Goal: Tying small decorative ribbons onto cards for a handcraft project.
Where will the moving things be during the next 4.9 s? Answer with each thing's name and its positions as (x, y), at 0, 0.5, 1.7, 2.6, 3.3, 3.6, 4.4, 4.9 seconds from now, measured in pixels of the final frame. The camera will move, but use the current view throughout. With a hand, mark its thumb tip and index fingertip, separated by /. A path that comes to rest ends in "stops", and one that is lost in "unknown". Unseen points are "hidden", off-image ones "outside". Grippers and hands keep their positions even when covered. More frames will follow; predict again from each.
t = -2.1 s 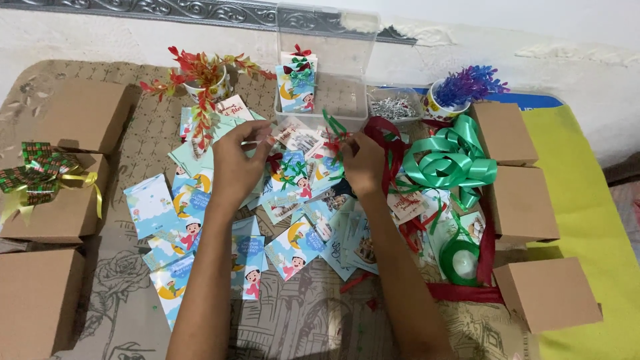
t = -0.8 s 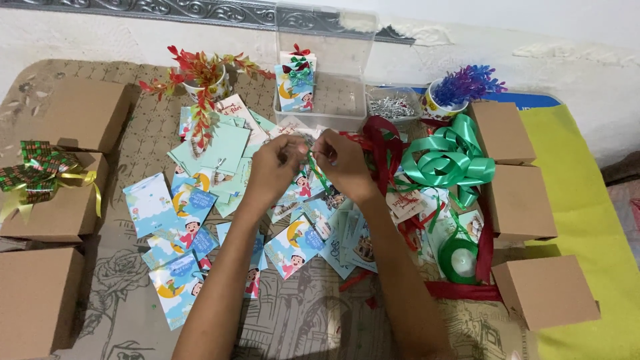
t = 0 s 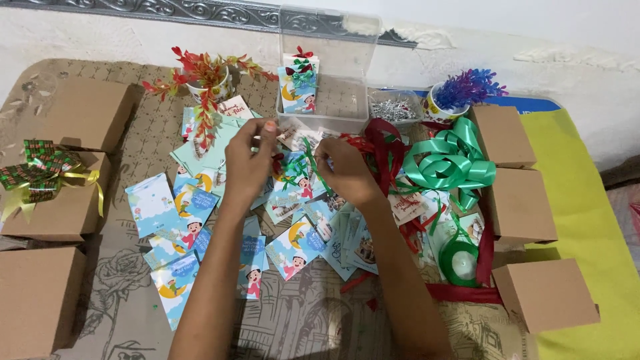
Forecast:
thin green ribbon strip: (312, 160) (309, 166) (307, 148) (308, 149) (310, 139) stops
left hand: (268, 123)/(275, 124) (300, 169)/(307, 166) (287, 133)/(291, 137) (291, 137)/(294, 138) (306, 142)/(306, 137) (310, 142)/(310, 136) (305, 137)/(306, 131) (309, 144)/(306, 135)
right hand: (318, 159)/(321, 166) (317, 164)/(319, 166) (317, 154)/(317, 158) (326, 137)/(325, 141) (319, 138)/(318, 134) (316, 139)/(318, 135) (312, 138)/(317, 128) (318, 137)/(316, 133)

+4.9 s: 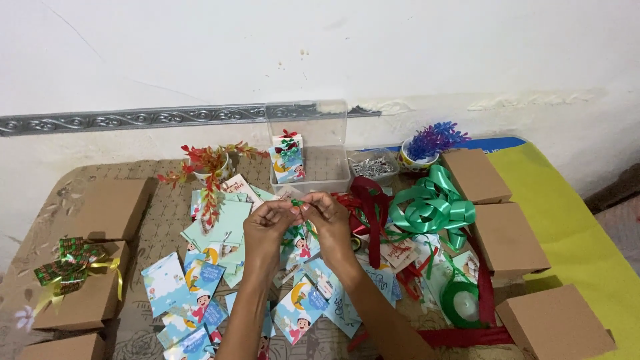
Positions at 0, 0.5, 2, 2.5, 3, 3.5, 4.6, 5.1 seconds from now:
thin green ribbon strip: (297, 204) (296, 206) (297, 220) (298, 220) (298, 218) (297, 215) (297, 213) (298, 210)

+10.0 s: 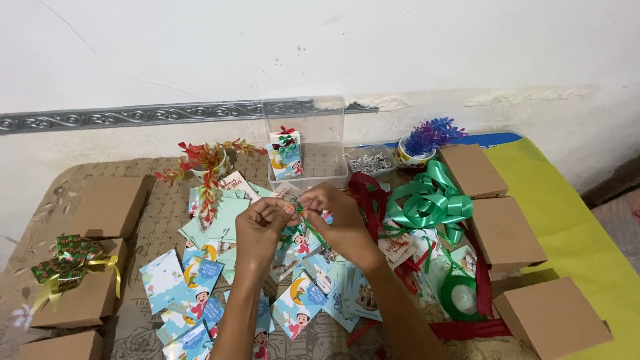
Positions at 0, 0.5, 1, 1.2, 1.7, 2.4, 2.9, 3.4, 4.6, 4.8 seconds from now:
left hand: (292, 205)/(292, 207) (291, 207)/(293, 200) (295, 210)/(296, 203) (295, 210)/(298, 202) (294, 211)/(296, 201) (291, 212)/(292, 201) (291, 210)/(288, 205) (299, 218)/(293, 202) (297, 213)/(290, 194) (300, 215)/(293, 194)
right hand: (307, 212)/(301, 199) (304, 210)/(303, 206) (306, 211)/(300, 206) (305, 208)/(302, 208) (304, 203)/(303, 207) (301, 211)/(291, 202) (304, 210)/(299, 210) (303, 207)/(300, 214) (305, 211)/(303, 209) (305, 210)/(305, 212)

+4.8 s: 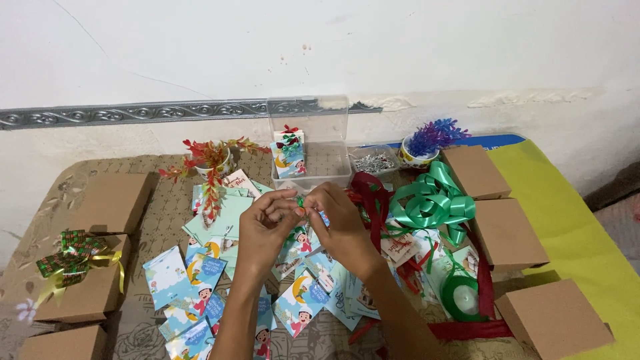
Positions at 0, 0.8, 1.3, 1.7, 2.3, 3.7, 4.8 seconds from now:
left hand: (304, 212)/(297, 192) (298, 214)/(291, 191) (297, 208)/(288, 192) (301, 209)/(290, 191) (300, 210)/(289, 192) (297, 209)/(283, 189) (297, 209)/(288, 194)
right hand: (309, 208)/(309, 209) (312, 204)/(310, 207) (300, 212)/(304, 207) (306, 210)/(305, 213) (309, 200)/(307, 202) (304, 212)/(300, 197) (304, 205)/(300, 202)

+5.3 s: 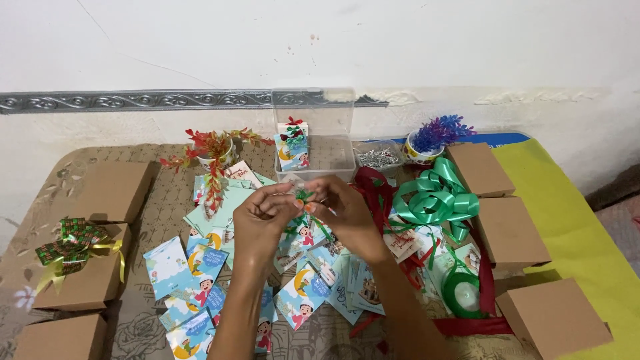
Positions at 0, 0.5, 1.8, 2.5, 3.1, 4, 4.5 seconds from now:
left hand: (302, 205)/(291, 187) (309, 209)/(303, 195) (312, 211)/(307, 199) (311, 210)/(307, 197) (316, 213)/(308, 190) (305, 203)/(292, 179) (306, 204)/(291, 180)
right hand: (308, 202)/(306, 187) (314, 195)/(309, 195) (317, 192)/(318, 197) (321, 194)/(317, 192) (314, 196)/(311, 201) (314, 202)/(313, 186) (312, 201)/(312, 178)

